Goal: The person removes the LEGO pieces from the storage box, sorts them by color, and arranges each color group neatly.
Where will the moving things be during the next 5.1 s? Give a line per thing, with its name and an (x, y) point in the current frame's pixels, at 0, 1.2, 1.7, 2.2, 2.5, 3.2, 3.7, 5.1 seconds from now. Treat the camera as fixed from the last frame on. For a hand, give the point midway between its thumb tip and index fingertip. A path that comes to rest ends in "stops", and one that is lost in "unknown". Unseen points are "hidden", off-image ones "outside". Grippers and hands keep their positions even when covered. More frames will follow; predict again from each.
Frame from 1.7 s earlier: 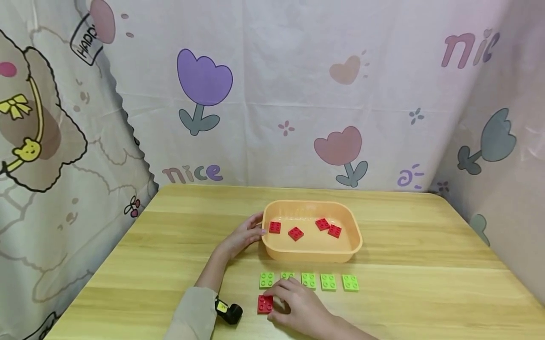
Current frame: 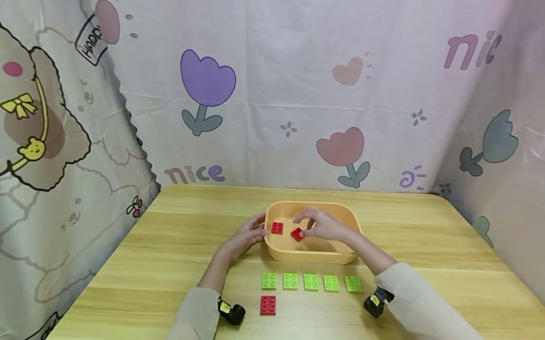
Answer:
red LEGO brick: (297, 234) (298, 230) (298, 233) (298, 240) (296, 248) (293, 279) (293, 290) (291, 305)
right hand: (293, 231) (296, 233) (295, 236) (296, 244) (293, 253) (289, 284) (291, 295) (287, 311)

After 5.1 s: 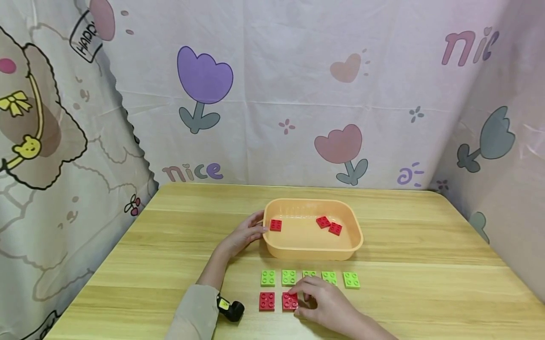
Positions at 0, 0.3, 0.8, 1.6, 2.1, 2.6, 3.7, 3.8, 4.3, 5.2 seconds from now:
right hand: (286, 308) (286, 308) (286, 309) (286, 307) (286, 288) (286, 252) (275, 225) (275, 225) (272, 228) (280, 228)

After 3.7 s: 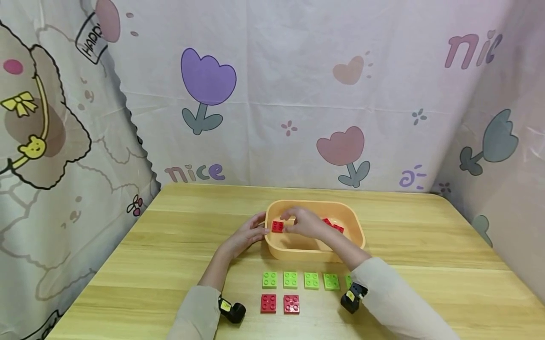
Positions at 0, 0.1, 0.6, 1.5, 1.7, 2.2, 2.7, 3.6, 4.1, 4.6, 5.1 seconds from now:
red LEGO brick: (278, 227) (278, 227) (278, 227) (285, 226) (288, 227) (295, 236) (301, 256) (316, 283) (315, 296) (315, 301) (314, 303)
right hand: (277, 226) (277, 227) (274, 230) (282, 229) (285, 231) (293, 240) (300, 261) (316, 289) (314, 302) (313, 307) (312, 308)

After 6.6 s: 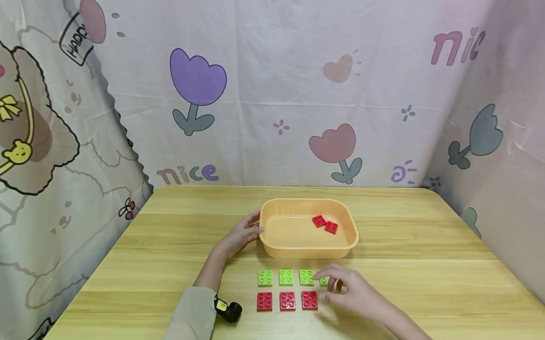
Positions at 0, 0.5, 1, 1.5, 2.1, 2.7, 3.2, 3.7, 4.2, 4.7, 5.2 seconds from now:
red LEGO brick: (319, 221) (319, 221) (319, 221) (318, 223) (303, 225) (304, 227) (304, 228) (303, 224) (308, 228) (315, 241) (323, 258)
right hand: (313, 291) (316, 250) (311, 218) (307, 220) (295, 227) (300, 231) (300, 231) (300, 227) (305, 231) (312, 244) (321, 262)

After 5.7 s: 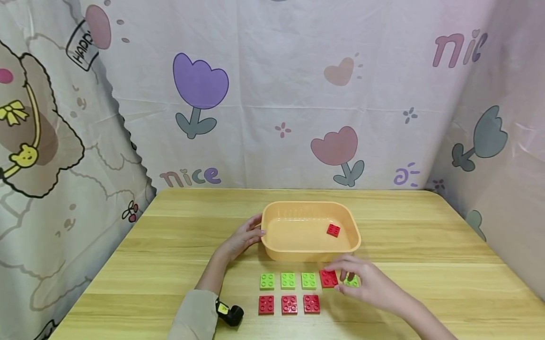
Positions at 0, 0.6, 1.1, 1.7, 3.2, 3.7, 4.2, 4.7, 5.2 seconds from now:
red LEGO brick: (329, 278) (333, 289) (334, 298) (333, 303) stops
right hand: (326, 282) (332, 294) (331, 304) (329, 308) (329, 307) (334, 296) (327, 268) (317, 241) (312, 231)

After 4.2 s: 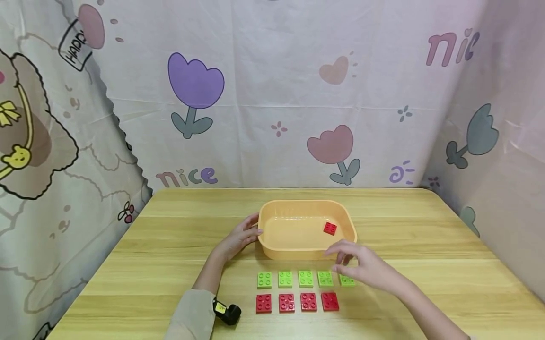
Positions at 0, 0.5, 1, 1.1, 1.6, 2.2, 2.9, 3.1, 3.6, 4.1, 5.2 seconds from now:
red LEGO brick: (330, 229) (330, 229) (330, 229) (330, 229) (323, 230) (314, 233) (315, 230) (311, 231) (307, 233) (305, 232) (315, 232)
right hand: (324, 265) (314, 239) (309, 229) (308, 229) (304, 231) (297, 228) (312, 230) (309, 233) (304, 236) (303, 235) (313, 236)

